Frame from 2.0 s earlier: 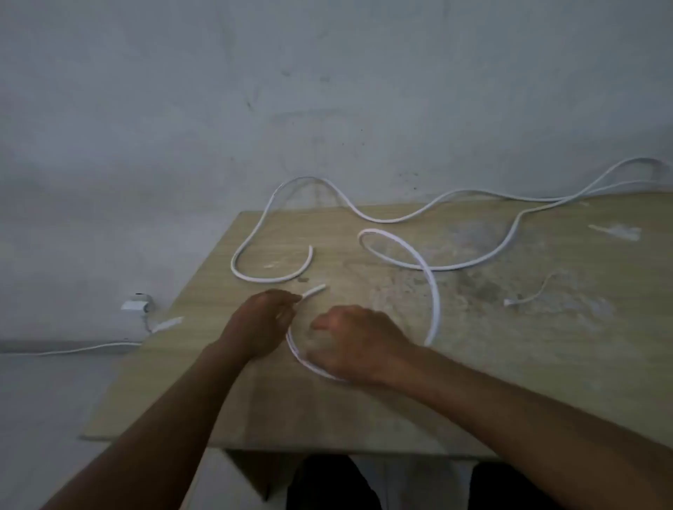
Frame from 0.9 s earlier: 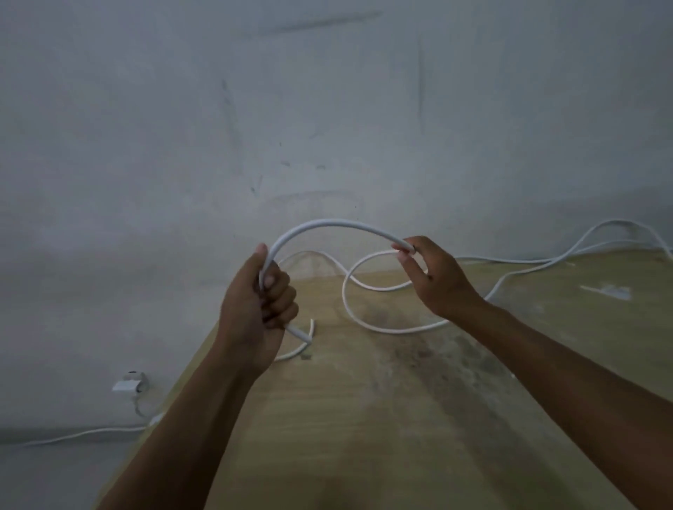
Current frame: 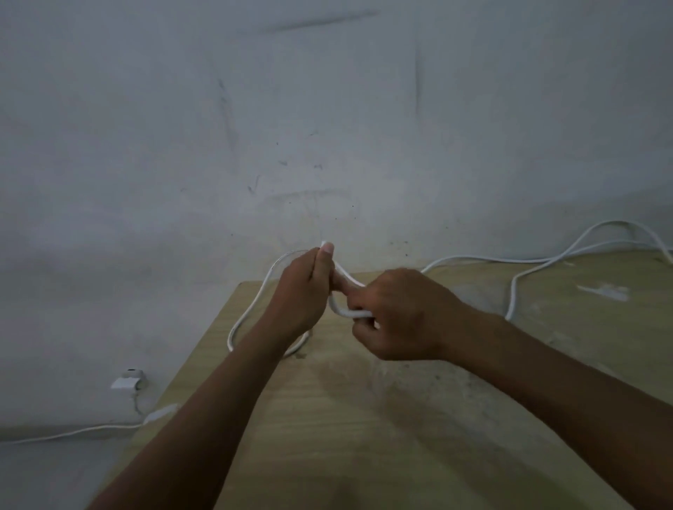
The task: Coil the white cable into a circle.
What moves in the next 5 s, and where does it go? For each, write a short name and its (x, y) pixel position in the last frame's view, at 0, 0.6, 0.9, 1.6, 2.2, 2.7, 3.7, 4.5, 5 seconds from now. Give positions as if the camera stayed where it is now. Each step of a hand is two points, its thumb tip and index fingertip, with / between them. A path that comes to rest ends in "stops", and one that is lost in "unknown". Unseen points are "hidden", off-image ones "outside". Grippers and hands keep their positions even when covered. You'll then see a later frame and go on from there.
white cable: (349, 307) (337, 280) (333, 272) (344, 261) (312, 242) (353, 328) (357, 323) (320, 308) (293, 264)
left hand: (325, 242)/(340, 283) (315, 265)/(314, 302) (334, 278)/(328, 304) (314, 268)/(328, 310) (242, 228)/(244, 265) (342, 272)/(354, 313) (350, 277)/(340, 306) (296, 271)/(289, 299) (241, 232)/(245, 255)
right hand: (358, 320)/(362, 316) (362, 271)/(357, 277) (350, 267)/(353, 280) (361, 251)/(360, 280) (373, 327)/(365, 313) (358, 336)/(368, 328) (359, 307)/(353, 283) (416, 287)/(409, 289) (426, 289)/(425, 279)

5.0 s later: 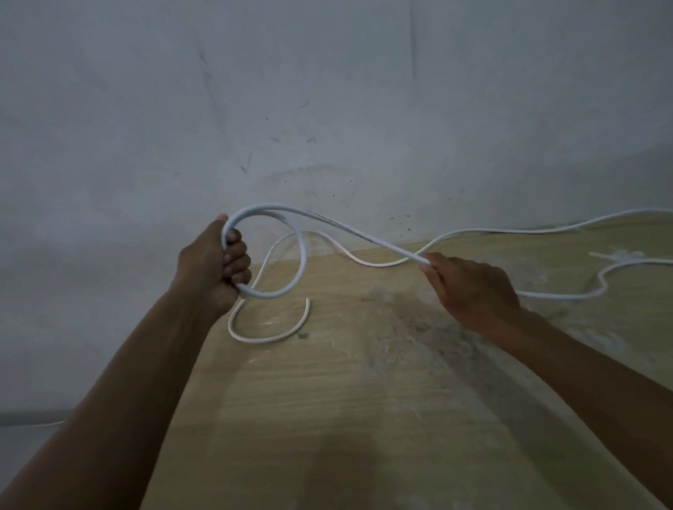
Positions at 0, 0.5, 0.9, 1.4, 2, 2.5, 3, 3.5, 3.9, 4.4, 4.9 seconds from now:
white cable: (284, 244) (345, 297) (331, 284) (340, 312) (305, 280) (319, 269) (338, 276) (334, 301) (344, 315) (353, 332) (344, 337)
left hand: (226, 213)/(230, 237) (346, 250)/(354, 291) (315, 257)/(317, 295) (337, 268)/(332, 295) (272, 252)/(270, 267) (294, 229)/(306, 254) (328, 245)/(335, 298) (322, 261)/(322, 289) (327, 265)/(335, 292) (340, 280)/(349, 309) (337, 287)/(350, 322)
right hand: (425, 263)/(425, 253) (359, 302)/(357, 281) (404, 258)/(415, 259) (370, 251)/(388, 245) (415, 253)/(423, 251) (378, 314)/(373, 309) (362, 295)/(367, 270) (358, 275)/(355, 277) (357, 281)/(354, 277) (360, 297)/(378, 302) (349, 308)/(346, 315)

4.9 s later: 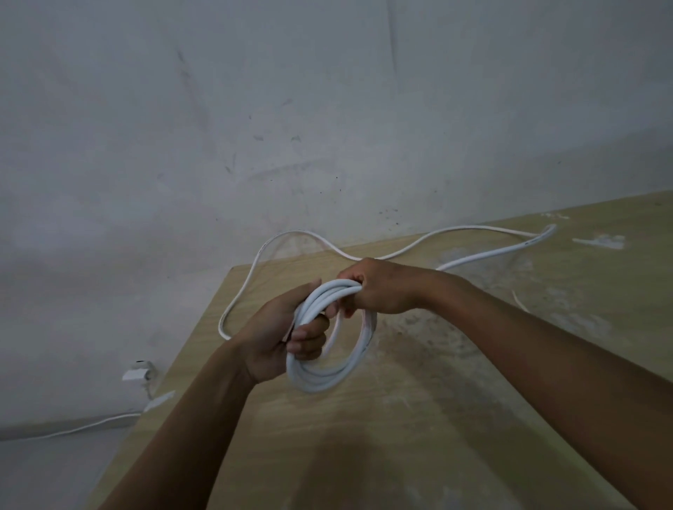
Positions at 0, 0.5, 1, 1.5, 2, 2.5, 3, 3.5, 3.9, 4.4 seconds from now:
white cable: (331, 331) (348, 334) (279, 298) (297, 287) (320, 291) (334, 312) (341, 309) (344, 317) (343, 316) (276, 289)
left hand: (322, 282)/(335, 317) (345, 273)/(347, 309) (249, 249)/(259, 279) (288, 239)/(295, 267) (313, 256)/(312, 308) (334, 266)/(328, 296) (330, 256)/(332, 290) (324, 254)/(333, 304) (339, 268)/(316, 302) (249, 239)/(238, 274)
right hand: (336, 303)/(333, 309) (344, 295)/(341, 304) (407, 283)/(401, 276) (364, 321)/(362, 321) (362, 286)/(367, 281) (341, 287)/(347, 269) (350, 296)/(347, 251) (355, 287)/(353, 298) (346, 281)/(348, 291) (386, 289)/(400, 301)

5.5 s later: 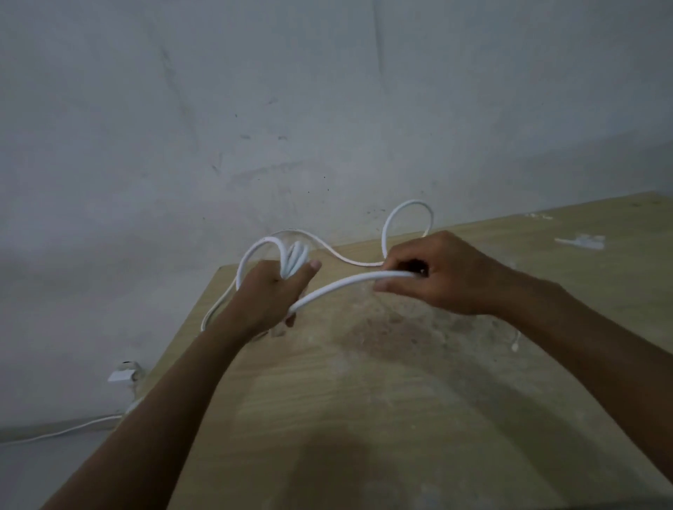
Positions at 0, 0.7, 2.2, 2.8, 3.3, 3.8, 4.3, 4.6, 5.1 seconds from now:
white cable: (292, 268) (335, 316) (328, 323) (325, 317) (262, 269) (303, 262) (332, 300) (296, 297) (278, 260)
left hand: (315, 258)/(297, 309) (320, 267)/(314, 299) (320, 288)/(309, 316) (317, 280)/(295, 309) (227, 218)/(219, 252) (327, 222)/(328, 258) (349, 268)/(347, 304) (309, 256)/(306, 289) (322, 227)/(313, 264)
right hand: (373, 283)/(382, 283) (339, 266)/(332, 246) (340, 294)/(340, 308) (328, 290)/(338, 306) (400, 270)/(396, 278) (375, 322)/(379, 328) (378, 310)/(371, 314) (381, 305)/(364, 307) (401, 268)/(387, 266)

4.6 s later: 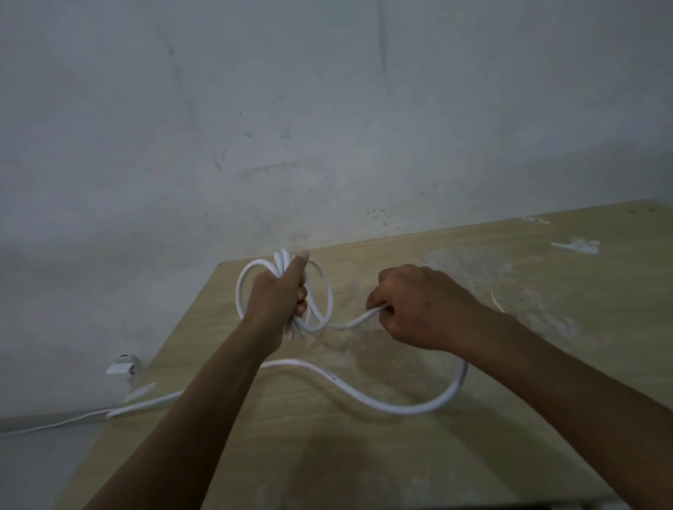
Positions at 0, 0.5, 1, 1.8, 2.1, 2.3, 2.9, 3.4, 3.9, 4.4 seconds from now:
white cable: (294, 292) (278, 256) (350, 263) (338, 306) (313, 271) (309, 277) (373, 208) (411, 209) (349, 190) (367, 213)
left hand: (308, 253)/(304, 286) (322, 225)/(312, 261) (384, 253)/(370, 297) (330, 257)/(327, 289) (308, 225)/(314, 239) (320, 232)/(326, 256) (370, 159)/(358, 181) (411, 158)/(408, 190) (327, 160)/(326, 171) (389, 181)/(383, 207)
right hand: (377, 302)/(360, 304) (396, 267)/(383, 265) (389, 278)/(397, 268) (366, 254)/(359, 254) (364, 312)/(360, 321) (395, 259)/(383, 263) (428, 228)/(421, 226) (454, 195)/(446, 201) (433, 230)/(429, 226) (428, 237)/(432, 245)

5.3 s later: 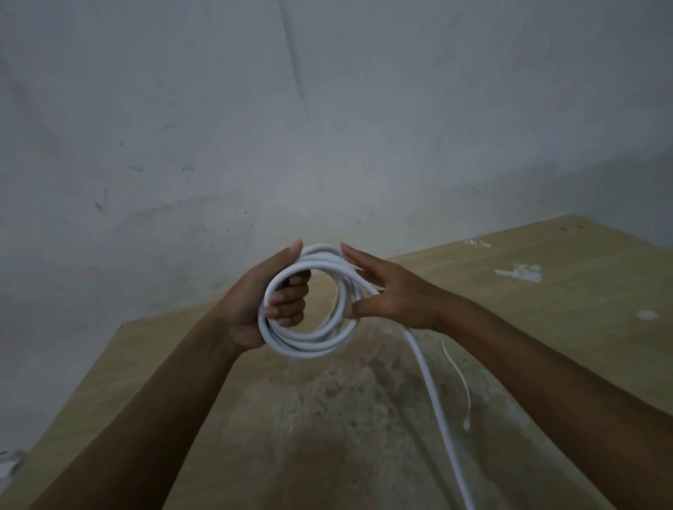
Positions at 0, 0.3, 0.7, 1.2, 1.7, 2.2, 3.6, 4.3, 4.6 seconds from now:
white cable: (312, 301) (309, 305) (316, 315) (285, 302) (240, 281) (290, 298) (301, 327) (309, 333) (303, 348)
left hand: (304, 247)/(295, 287) (298, 251)/(297, 288) (302, 268)/(299, 303) (274, 263)/(253, 280) (240, 225)/(235, 257) (317, 269)/(307, 309) (296, 299)/(298, 312) (293, 330)/(312, 324) (273, 289)/(323, 322)
right hand: (344, 312)/(338, 248) (325, 297)/(320, 254) (327, 294)/(331, 282) (319, 311)/(339, 277) (344, 336)/(327, 330) (346, 324)/(344, 323) (317, 317)/(303, 280) (326, 309)/(319, 297) (320, 310)/(307, 293)

